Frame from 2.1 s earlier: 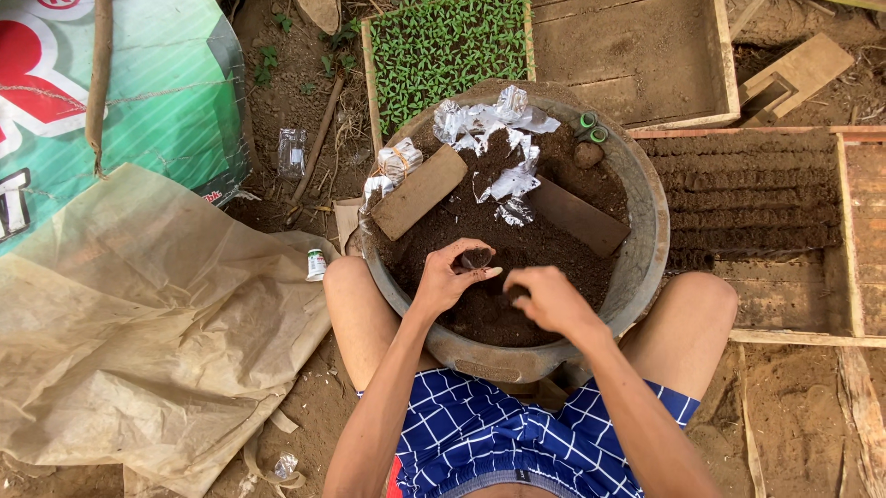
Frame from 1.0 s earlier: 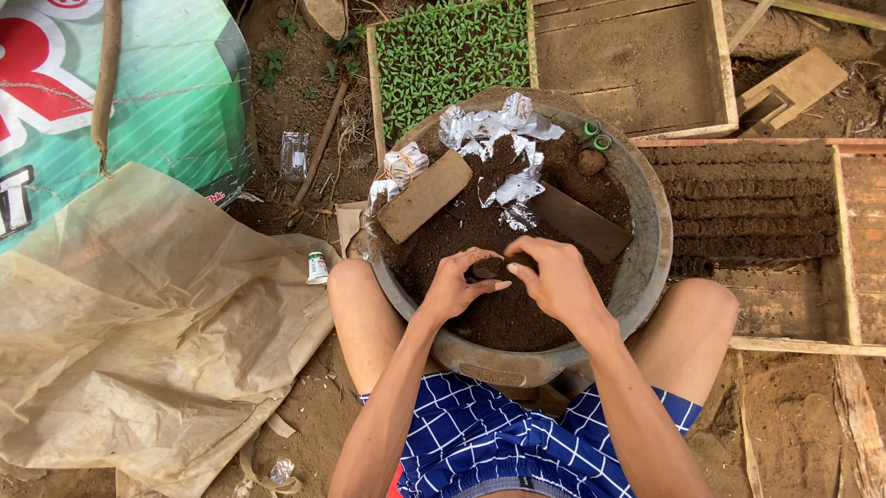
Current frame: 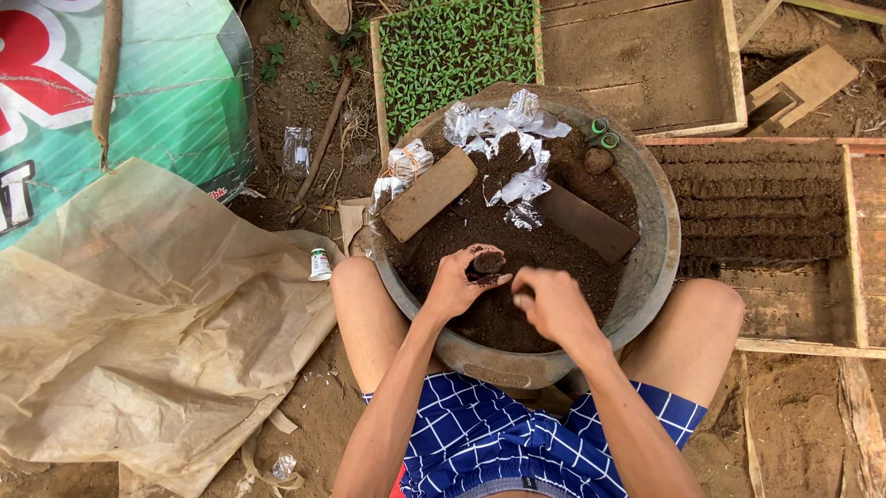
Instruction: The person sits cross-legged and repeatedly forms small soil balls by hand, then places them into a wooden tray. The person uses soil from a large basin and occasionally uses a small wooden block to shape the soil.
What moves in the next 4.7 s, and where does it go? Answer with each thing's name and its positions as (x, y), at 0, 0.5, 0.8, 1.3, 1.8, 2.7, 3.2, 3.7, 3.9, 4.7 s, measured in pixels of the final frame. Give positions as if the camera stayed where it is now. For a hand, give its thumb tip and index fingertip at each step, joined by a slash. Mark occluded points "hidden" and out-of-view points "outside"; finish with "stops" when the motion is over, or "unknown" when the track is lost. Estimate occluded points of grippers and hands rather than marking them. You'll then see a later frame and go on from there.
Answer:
small plastic seedling sleeve for soil: (486, 266) (481, 270) (480, 269) (480, 270) (488, 263) (497, 264) (746, 256) (716, 271) (709, 273) hidden
left hand: (504, 275)/(504, 251) (506, 278)/(499, 262) (497, 281)/(492, 244) (503, 275)/(500, 254) (503, 270)/(502, 249) (512, 290)/(507, 235) (510, 297)/(514, 266) (498, 288)/(500, 261) (499, 287)/(503, 261) (524, 288)/(522, 274)
right hand: (517, 310)/(509, 300) (495, 283)/(489, 270) (493, 278)/(490, 265) (498, 276)/(506, 259) (528, 288)/(518, 281) (502, 277)/(508, 267) (738, 252)/(752, 252) (712, 273)/(720, 269) (705, 282)/(709, 268) (680, 195)/(681, 190)

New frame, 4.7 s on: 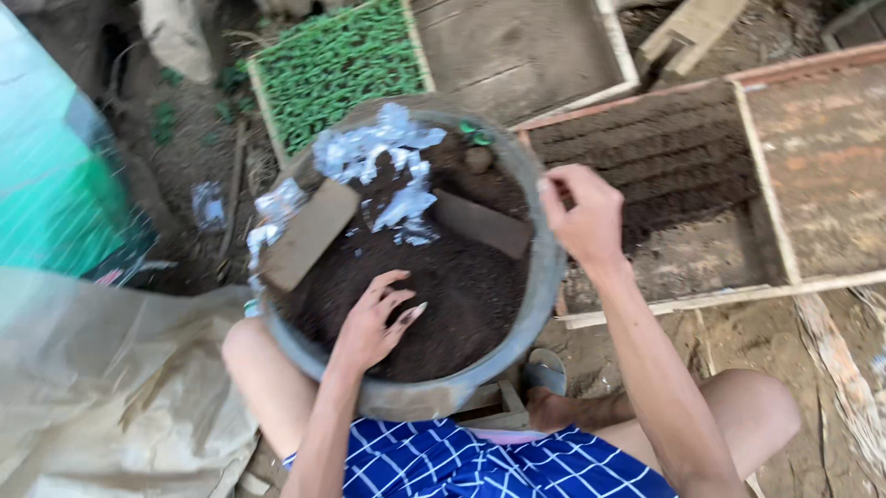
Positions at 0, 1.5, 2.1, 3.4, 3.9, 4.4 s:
small plastic seedling sleeve for soil: (417, 232) (401, 270) (416, 285) (409, 296) (410, 296) (402, 300)
left hand: (419, 311)/(416, 296) (409, 273)/(403, 270) (415, 286)/(413, 271) (398, 296)/(399, 300) (385, 306)/(388, 314) (384, 304)/(398, 312)
right hand: (547, 182)/(544, 177) (399, 283)/(393, 271) (407, 272)/(402, 272) (406, 279)/(415, 296) (420, 281)/(423, 295) (374, 239)/(388, 273)

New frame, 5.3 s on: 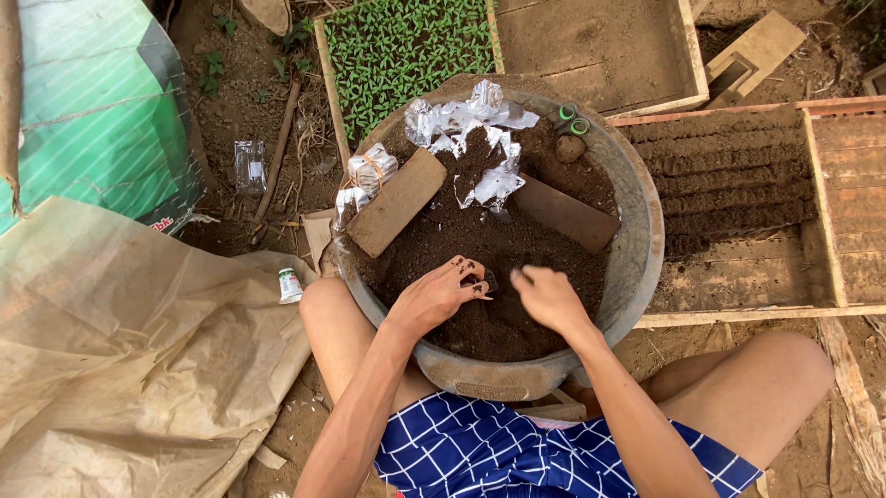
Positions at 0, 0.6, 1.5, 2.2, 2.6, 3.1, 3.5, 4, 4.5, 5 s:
small plastic seedling sleeve for soil: (478, 282) (477, 283) (476, 282) (471, 285) (466, 283) (457, 275) (457, 281) (460, 281) (462, 277) (461, 274)
left hand: (473, 283)/(483, 292) (467, 280)/(488, 292) (472, 282)/(484, 286) (482, 295)/(493, 278) (482, 292)/(487, 271) (482, 282)/(483, 267) (488, 300)/(476, 284) (485, 294)/(460, 289) (484, 294)/(457, 285) (480, 288)/(485, 273)
right hand: (507, 282)/(518, 286) (505, 206)/(506, 243) (487, 295)/(480, 282) (486, 288)/(488, 288) (479, 292)/(477, 283) (500, 267)/(487, 267) (489, 280)/(491, 294) (486, 219)/(495, 248) (480, 245)/(470, 260) (479, 275)/(476, 281)

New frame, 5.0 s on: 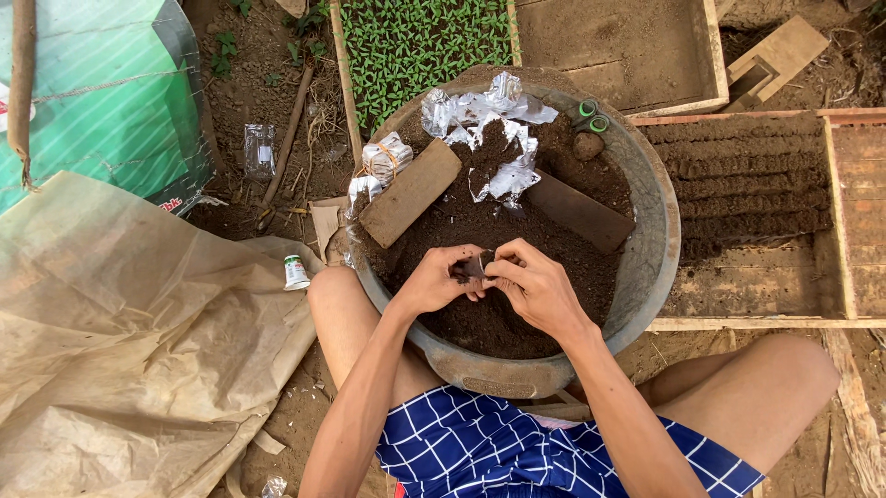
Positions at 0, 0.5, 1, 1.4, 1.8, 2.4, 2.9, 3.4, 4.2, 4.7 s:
small plastic seedling sleeve for soil: (473, 270) (474, 266) (474, 272) (472, 269) (468, 260) (469, 268) (472, 271) (476, 268) (473, 270) (521, 262)
left hand: (491, 285)/(497, 270) (492, 281)/(494, 259) (486, 285)/(492, 264) (484, 278)/(488, 264) (490, 263)/(495, 246) (483, 284)/(469, 275) (491, 280)/(494, 264) (496, 280)/(497, 260) (489, 286)/(493, 255) (428, 234)/(448, 197)
right hand: (491, 272)/(488, 277) (508, 312)/(501, 289) (491, 273)/(474, 258) (484, 284)/(476, 264) (487, 332)/(492, 287) (487, 274)/(478, 265) (491, 277)/(481, 270) (513, 314)/(501, 298) (482, 282)/(482, 270) (529, 268)/(529, 258)

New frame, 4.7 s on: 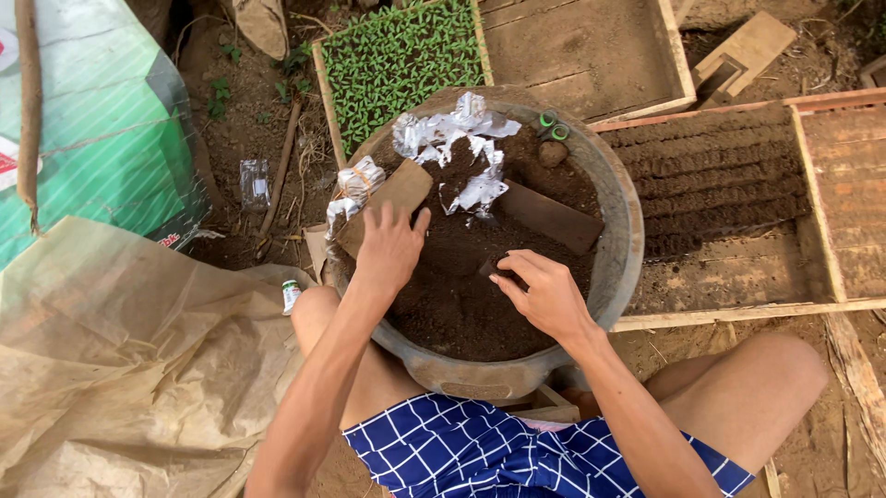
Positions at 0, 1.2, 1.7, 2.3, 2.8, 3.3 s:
small plastic seedling sleeve for soil: (491, 268) (697, 252) (692, 253) (689, 252) hidden hidden
left hand: (407, 249)/(423, 213) (465, 264)/(447, 230) (468, 264)/(448, 232) (471, 264)/(452, 232) (480, 262)/(457, 233) (470, 246)/(446, 220)
right hand: (499, 273)/(498, 264) (698, 257)/(699, 243) (696, 256)/(693, 245) (698, 264)/(693, 243) (604, 187)/(603, 185) (499, 220)/(497, 212)

